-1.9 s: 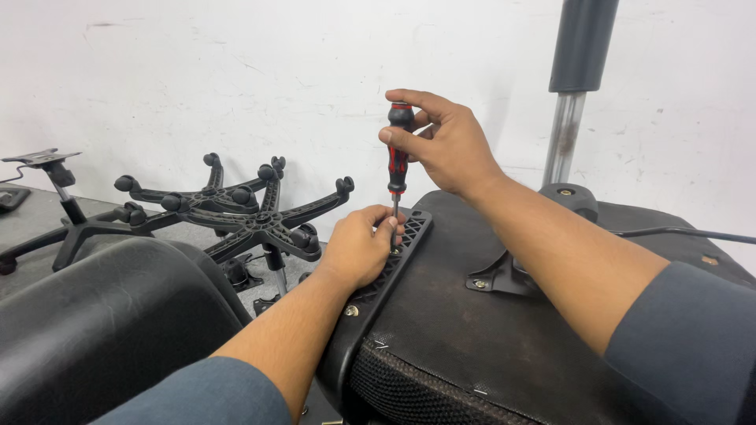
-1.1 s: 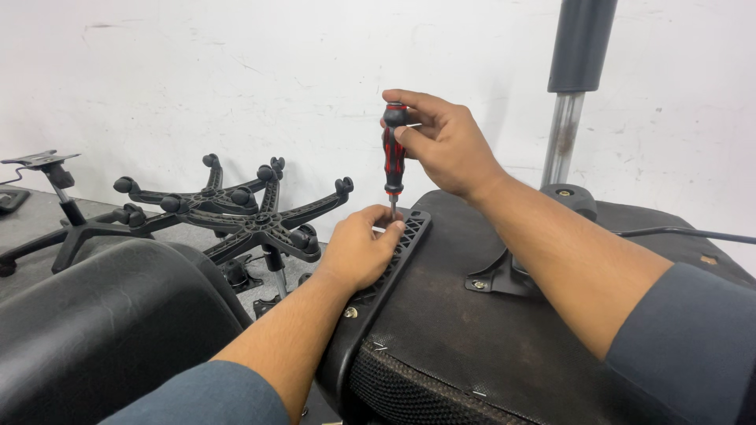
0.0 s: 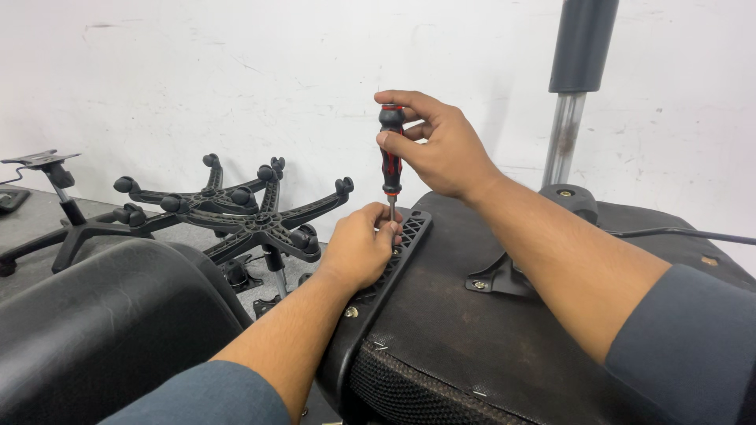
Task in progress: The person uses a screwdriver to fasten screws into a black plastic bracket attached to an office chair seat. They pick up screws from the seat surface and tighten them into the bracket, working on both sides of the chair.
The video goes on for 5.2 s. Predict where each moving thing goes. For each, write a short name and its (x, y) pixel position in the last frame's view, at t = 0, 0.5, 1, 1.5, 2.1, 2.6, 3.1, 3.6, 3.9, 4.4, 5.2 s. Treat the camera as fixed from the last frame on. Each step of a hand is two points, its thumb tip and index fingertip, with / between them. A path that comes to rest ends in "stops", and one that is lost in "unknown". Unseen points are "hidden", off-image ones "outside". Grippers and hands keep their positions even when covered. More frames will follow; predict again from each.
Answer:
red and black screwdriver: (391, 168) (396, 163) (398, 154) (381, 149) (316, 219) (304, 240) (298, 250) (310, 246) (310, 246) (262, 276) (238, 329)
left hand: (392, 224)/(399, 222) (408, 271)/(371, 263) (410, 271)/(366, 262) (311, 260)/(314, 269) (266, 364)/(262, 367) outside (240, 391)/(248, 381) (252, 412)/(258, 399) outside/(255, 399) outside outside
right hand: (377, 139)/(372, 95) (390, 148)/(385, 84) (393, 136)/(394, 71) (394, 118)/(418, 101) (318, 186)/(343, 159) (299, 208)/(323, 177) (293, 225)/(311, 186) (306, 221)/(324, 186) (306, 221)/(326, 186) (255, 257)/(258, 214) (237, 343)/(227, 317)

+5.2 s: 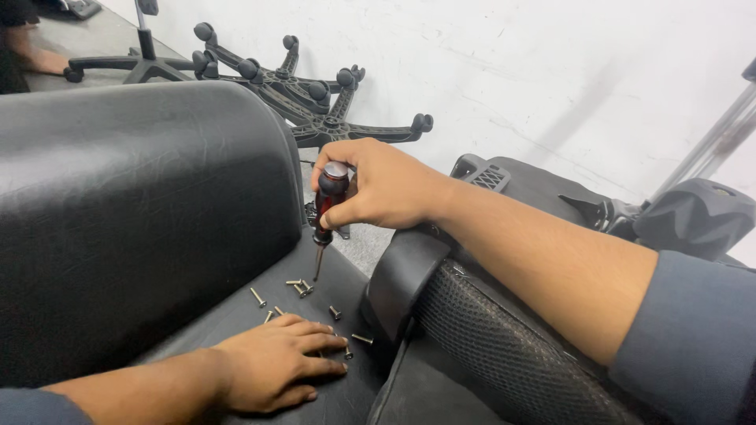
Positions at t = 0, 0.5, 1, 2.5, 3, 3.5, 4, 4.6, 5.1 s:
red and black screwdriver: (327, 213) (327, 218) (331, 217) (335, 193) (337, 191) (370, 138) (512, 51) (589, 41) (566, 80)
metal screw: hidden hidden hidden hidden hidden (329, 283) (448, 139) (498, 124) (494, 149)
left hand: (312, 398)/(342, 371) (320, 381)/(353, 376) (289, 329)/(309, 319) (264, 370)/(281, 355) (283, 326)/(291, 313) (325, 285)/(325, 274) (450, 150)/(441, 151) (501, 136)/(491, 137) (502, 159)/(498, 152)
right hand: (325, 226)/(318, 196) (332, 216)/(332, 191) (335, 217)/(335, 191) (337, 188)/(343, 167) (337, 187)/(343, 166) (376, 119)/(388, 104) (539, 9)/(549, 16) (609, 6)/(619, 9) (575, 44)/(577, 48)

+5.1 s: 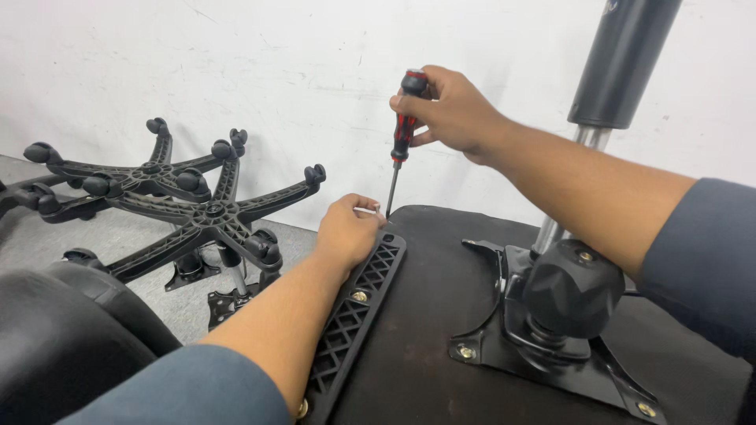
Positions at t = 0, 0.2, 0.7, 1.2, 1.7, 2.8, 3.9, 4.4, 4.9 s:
metal screw: (369, 211) (376, 218) (372, 215) (380, 216) (382, 220) stops
left hand: (379, 221)/(376, 211) (386, 227)/(378, 222) (382, 224)/(373, 221) (385, 224)/(373, 228) (385, 226)/(380, 219) stops
right hand: (394, 102)/(401, 101) (400, 111)/(405, 114) (407, 107)/(411, 108) (405, 110)/(409, 109) (412, 101)/(416, 101) (409, 107)/(413, 108) (398, 114)/(405, 83) (398, 121)/(399, 66) (395, 120)/(400, 63)

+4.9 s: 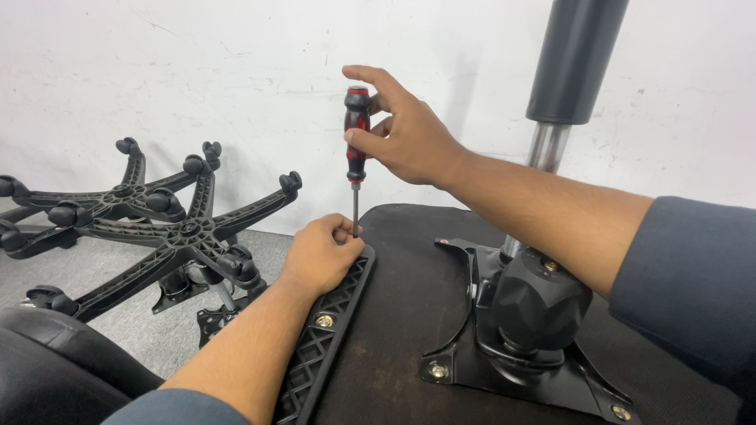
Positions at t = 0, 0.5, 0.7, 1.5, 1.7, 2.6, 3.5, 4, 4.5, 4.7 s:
left hand: (356, 244)/(354, 238) (365, 247)/(350, 229) (364, 252)/(348, 245) (354, 247)/(351, 243) (354, 249)/(352, 248) (356, 248)/(356, 244) (357, 241)/(356, 234) (366, 234)/(360, 229) (360, 238)/(355, 224) (359, 235)/(358, 209)
right hand: (350, 134)/(348, 71) (339, 149)/(344, 90) (343, 145)/(346, 88) (347, 146)/(347, 91) (350, 141)/(349, 86) (350, 135)/(344, 90) (362, 140)/(341, 90) (340, 141)/(336, 96) (351, 136)/(339, 89) (350, 137)/(336, 93)

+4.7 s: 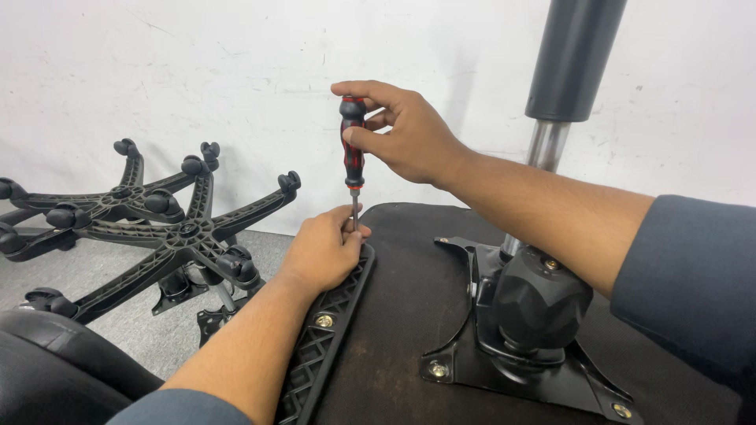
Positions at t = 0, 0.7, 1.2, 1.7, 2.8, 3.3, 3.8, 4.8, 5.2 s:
left hand: (357, 235)/(356, 208) (353, 229)/(356, 208) (359, 225)/(354, 218) (365, 235)/(356, 216) (354, 234)/(352, 224) (362, 234)/(351, 214) (351, 234)/(353, 211) (360, 230)/(345, 214) (350, 228)/(356, 217)
right hand: (346, 137)/(331, 92) (344, 132)/(330, 88) (338, 140)/(334, 96) (341, 140)/(333, 96) (335, 136)/(326, 95) (335, 145)/(328, 104) (344, 140)/(324, 101) (334, 151)/(327, 106) (338, 138)/(321, 99)

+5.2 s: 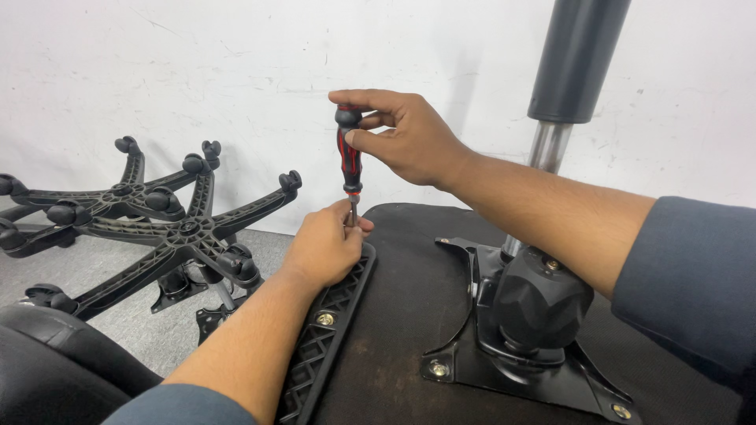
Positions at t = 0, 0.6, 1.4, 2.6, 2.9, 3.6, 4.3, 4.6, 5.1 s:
red and black screwdriver: (351, 168) (350, 168) (354, 169) (371, 175) (369, 176) (383, 177) stops
metal screw: (358, 247) (359, 247) (363, 248) (384, 254) (383, 253) (380, 252) stops
left hand: (354, 229)/(360, 218) (359, 230)/(360, 221) (358, 231)/(365, 219) (376, 240)/(383, 224) (373, 238)/(380, 219) (382, 233)/(378, 222) (373, 241)/(376, 230) (365, 244)/(371, 227) (369, 244)/(381, 234)
right hand: (346, 139)/(329, 100) (349, 139)/(333, 99) (352, 142)/(338, 104) (367, 141)/(357, 119) (354, 146)/(351, 110) (373, 149)/(370, 113) (368, 148)/(364, 114) (383, 138)/(367, 110) (369, 138)/(367, 114)

